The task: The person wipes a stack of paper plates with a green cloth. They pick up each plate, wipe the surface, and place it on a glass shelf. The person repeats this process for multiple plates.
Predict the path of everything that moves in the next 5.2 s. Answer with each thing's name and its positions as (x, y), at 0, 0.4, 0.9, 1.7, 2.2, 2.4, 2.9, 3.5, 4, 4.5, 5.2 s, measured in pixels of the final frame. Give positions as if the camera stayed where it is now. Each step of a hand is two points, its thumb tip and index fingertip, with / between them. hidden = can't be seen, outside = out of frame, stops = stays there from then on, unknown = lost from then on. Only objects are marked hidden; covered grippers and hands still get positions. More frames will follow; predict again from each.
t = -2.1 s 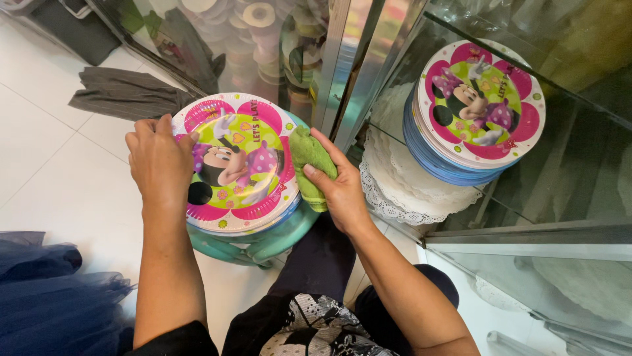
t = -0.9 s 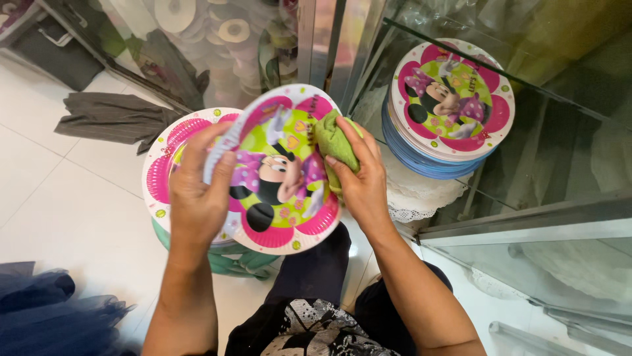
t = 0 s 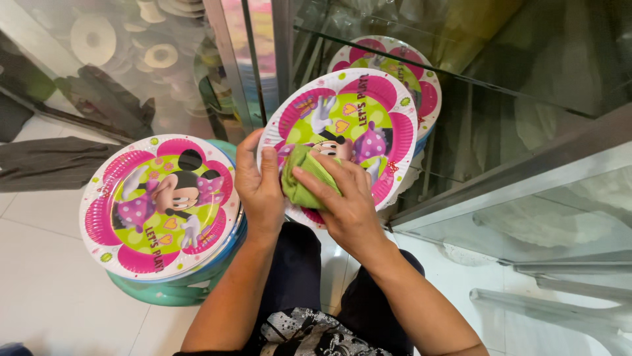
green cloth: (306, 178) (374, 150) (350, 142) (407, 144) (346, 167) (356, 183) (424, 129) (348, 160) (387, 173) (358, 153) (402, 166)
Minnie Mouse paper plate: (338, 146) (342, 150) (369, 160) (371, 162) (378, 161) (375, 157) (378, 162) (379, 162) (363, 154) (376, 163) (362, 158)
left hand: (267, 149)/(265, 132) (276, 145)/(284, 136) (303, 150)/(311, 144) (308, 150)/(320, 150) (313, 145)/(326, 143) (306, 142)/(318, 141) (320, 147)/(330, 148) (312, 145)/(324, 144) (294, 141)/(306, 140) (308, 151)/(319, 150) (289, 147)/(301, 145)
right hand: (307, 193)/(294, 171) (374, 165)/(372, 136) (352, 155)/(349, 124) (407, 160)/(407, 127) (355, 176)/(334, 162) (365, 193)/(342, 182) (418, 141)/(425, 110) (350, 172)/(336, 151) (394, 188)/(379, 162) (365, 169)/(352, 141) (406, 186)/(394, 154)

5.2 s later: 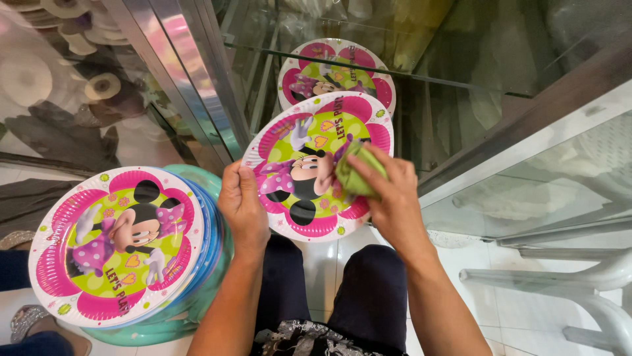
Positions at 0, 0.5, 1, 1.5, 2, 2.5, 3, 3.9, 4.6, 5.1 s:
green cloth: (359, 169) (351, 128) (283, 152) (340, 123) (276, 179) (321, 204) (350, 153) (340, 192) (319, 133) (326, 174)
Minnie Mouse paper plate: (318, 166) (329, 180) (334, 177) (320, 176) (321, 168) (308, 159) (323, 159) (305, 155) (329, 174) (328, 138)
left hand: (241, 167)/(255, 162) (255, 181)/(269, 175) (253, 178)/(267, 173) (248, 178)/(265, 174) (244, 167)/(261, 162) (234, 161)/(251, 159) (252, 168)/(266, 161) (232, 165)/(248, 161) (261, 173)/(275, 170) (262, 131)/(276, 131)
right hand: (367, 187)/(348, 159) (346, 146)/(350, 106) (299, 168)/(272, 137) (339, 140)/(338, 100) (292, 199)/(260, 170) (339, 218)/(304, 198) (347, 173)/(342, 135) (357, 208)/(322, 186) (322, 152)/(312, 115) (337, 198)/(310, 162)

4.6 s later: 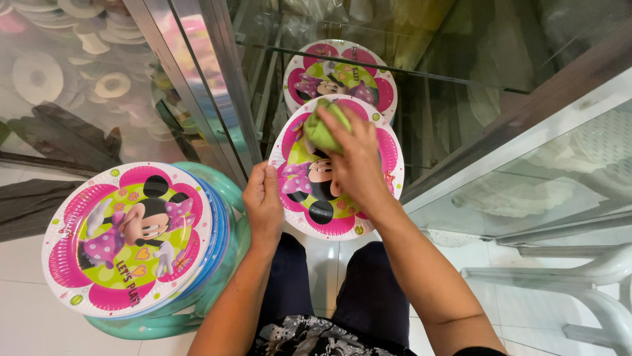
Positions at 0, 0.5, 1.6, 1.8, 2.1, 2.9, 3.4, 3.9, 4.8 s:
green cloth: (326, 129) (332, 168) (398, 135) (397, 137) (401, 140) (239, 183) (186, 219) (191, 220) (197, 209)
Minnie Mouse paper plate: (336, 167) (335, 133) (340, 88) (341, 89) (340, 89) (332, 87) stops
Minnie Mouse paper plate: (127, 238) (127, 238) (127, 238) (127, 238) (127, 238) (127, 238) (134, 235) (126, 236) (116, 228)
left hand: (269, 167)/(282, 165) (271, 127)/(283, 127) (297, 98)/(279, 88) (299, 106)/(279, 91) (301, 109)/(282, 90) (134, 194)/(103, 174) (75, 239)/(36, 234) (64, 245)/(28, 233) (35, 246)/(35, 227)
right hand: (328, 147)/(319, 110) (343, 191)/(318, 156) (395, 130)/(412, 109) (393, 132)/(409, 110) (399, 136)/(419, 114) (229, 193)/(232, 147) (182, 233)/(169, 191) (187, 232)/(175, 192) (201, 224)/(179, 183)

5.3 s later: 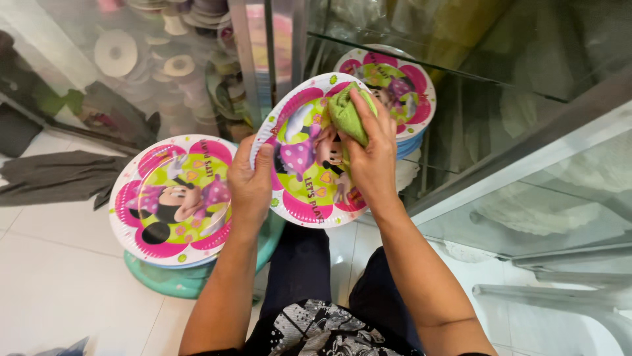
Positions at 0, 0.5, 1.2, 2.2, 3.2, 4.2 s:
green cloth: (350, 113) (324, 162) (403, 115) (380, 163) (328, 167) (367, 161)
Minnie Mouse paper plate: (318, 150) (353, 139) (370, 150) (366, 142) stops
left hand: (264, 145)/(270, 139) (289, 129)/(302, 132) (315, 140)/(327, 137) (300, 134)/(316, 135) stops
right hand: (340, 132)/(351, 90) (332, 178)/(314, 151) (394, 129)/(411, 94) (388, 179)/(375, 149) (344, 183)/(316, 159) (375, 177)/(360, 148)

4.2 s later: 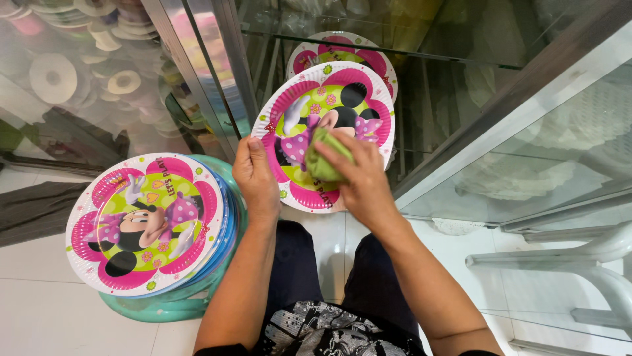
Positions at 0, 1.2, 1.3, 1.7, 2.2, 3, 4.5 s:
green cloth: (327, 157) (323, 112) (305, 126) (301, 175) (360, 122) (286, 182) (412, 100)
Minnie Mouse paper plate: (323, 137) (340, 155) (339, 157) (318, 145) (331, 149) (318, 149) (341, 76)
left hand: (251, 138)/(271, 142) (273, 154)/(291, 154) (270, 157)/(287, 157) (245, 153)/(265, 156) (262, 154)/(281, 153) (247, 153)/(266, 164) (298, 60)/(286, 53)
right hand: (339, 173)/(316, 146) (325, 130)/(320, 92) (316, 144)/(298, 109) (316, 190)/(286, 165) (362, 143)/(359, 105) (303, 196)/(270, 173) (408, 93)/(427, 70)

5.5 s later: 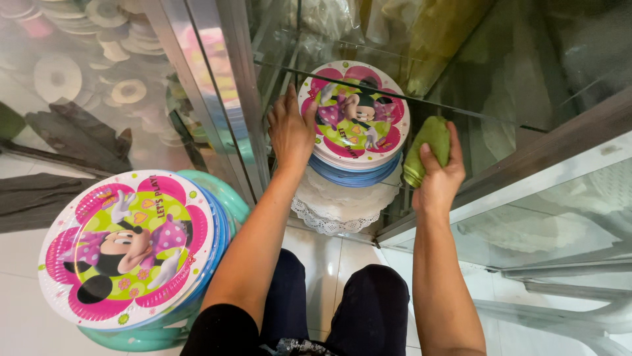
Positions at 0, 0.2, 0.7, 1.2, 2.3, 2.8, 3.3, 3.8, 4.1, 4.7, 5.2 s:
green cloth: (427, 149) (417, 160) (286, 197) (188, 241) (195, 242) (193, 244) (196, 244) (215, 237) (224, 235) (271, 206) (331, 195)
Minnie Mouse paper plate: (126, 248) (126, 248) (126, 248) (137, 241) (122, 246) (115, 248) (107, 254) (127, 242) (119, 239) (184, 228) (291, 228)
left hand: (314, 103)/(290, 87) (317, 142)/(297, 117) (156, 201)/(133, 182) (67, 248)/(28, 241) (43, 252)/(11, 235) (29, 256)/outside (17, 265)/(5, 245) (42, 260)/(42, 251) (44, 252)/outside (120, 234)/(93, 207) (235, 220)/(223, 194)
right hand: (424, 143)/(454, 123) (410, 157)/(444, 133) (277, 201)/(293, 158) (184, 252)/(178, 207) (189, 252)/(186, 211) (185, 257)/(182, 213) (191, 254)/(186, 212) (213, 249)/(203, 208) (220, 245)/(214, 203) (264, 222)/(263, 176) (324, 210)/(330, 173)

